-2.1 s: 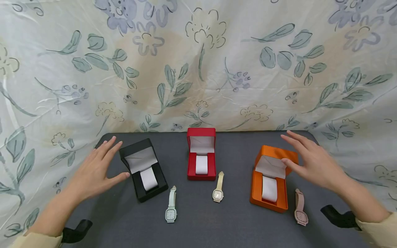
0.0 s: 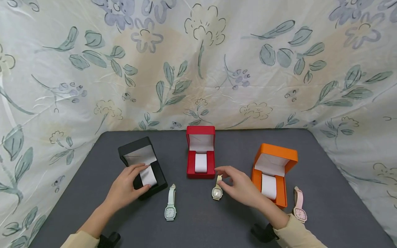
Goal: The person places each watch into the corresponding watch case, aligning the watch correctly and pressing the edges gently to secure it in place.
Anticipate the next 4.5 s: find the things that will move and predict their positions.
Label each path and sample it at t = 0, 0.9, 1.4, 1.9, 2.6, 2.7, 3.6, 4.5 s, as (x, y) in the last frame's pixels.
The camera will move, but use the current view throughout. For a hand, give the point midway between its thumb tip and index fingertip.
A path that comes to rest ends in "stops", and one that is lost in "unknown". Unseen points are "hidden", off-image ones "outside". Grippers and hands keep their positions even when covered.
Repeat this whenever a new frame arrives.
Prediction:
mint green watch: (170, 211) (170, 211) (170, 211) (170, 211) (169, 212) (169, 211) (174, 203) (190, 190)
left hand: (149, 178) (147, 178) (148, 178) (149, 177) (149, 177) (149, 177) (146, 174) (158, 178)
right hand: (217, 178) (193, 195) (181, 206) (176, 211) (173, 212) (173, 213) (178, 204) (193, 190)

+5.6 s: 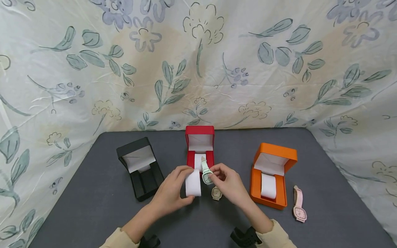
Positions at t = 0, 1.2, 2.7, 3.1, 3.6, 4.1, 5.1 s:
white watch cushion: (193, 183) (200, 181) (200, 180) (200, 179) stops
left hand: (195, 184) (203, 181) (203, 180) (203, 179) (200, 176) stops
right hand: (211, 175) (212, 180) (212, 183) (213, 182) (211, 187) stops

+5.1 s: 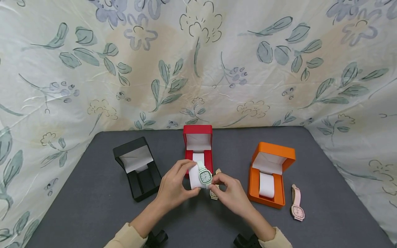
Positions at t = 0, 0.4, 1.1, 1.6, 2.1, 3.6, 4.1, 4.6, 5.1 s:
mint green watch: (205, 176) (206, 176) (206, 175) (208, 179) (211, 180) stops
white watch cushion: (197, 177) (198, 176) (198, 176) (201, 178) (204, 179) (206, 180) stops
left hand: (199, 176) (200, 176) (201, 176) (204, 179) (206, 180) stops
right hand: (211, 187) (211, 188) (210, 186) (209, 176) (210, 177) stops

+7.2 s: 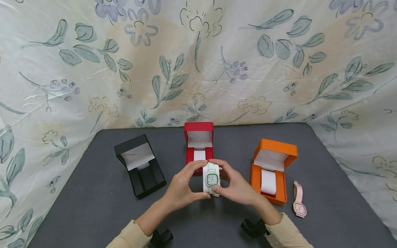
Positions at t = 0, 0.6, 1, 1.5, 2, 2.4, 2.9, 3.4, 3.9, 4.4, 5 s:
mint green watch: (212, 179) (211, 179) (209, 178) (206, 176) (207, 177) (201, 177) (185, 178) (171, 177) (159, 171) (150, 170) (144, 170)
white watch cushion: (211, 179) (210, 179) (208, 178) (205, 176) (206, 177) (201, 179) (186, 180) (172, 178) (159, 173) (151, 172) (145, 172)
left hand: (209, 181) (209, 181) (206, 180) (204, 179) (205, 179) (198, 180) (183, 182) (169, 181) (156, 177) (148, 175) (142, 175)
right hand: (212, 176) (211, 175) (211, 174) (211, 176) (210, 178) (204, 179) (190, 180) (176, 178) (164, 172) (155, 170) (149, 170)

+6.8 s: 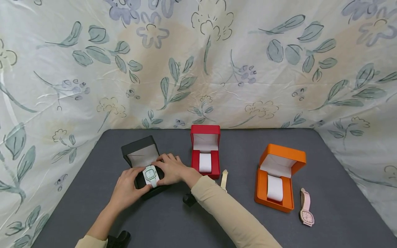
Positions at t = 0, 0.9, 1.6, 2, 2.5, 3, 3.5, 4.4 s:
left hand: (148, 178) (146, 177) (126, 166) (120, 157) (122, 150) (124, 151) (126, 153) (130, 159)
right hand: (154, 174) (159, 164) (162, 148) (159, 141) (152, 137) (150, 140) (151, 144) (153, 151)

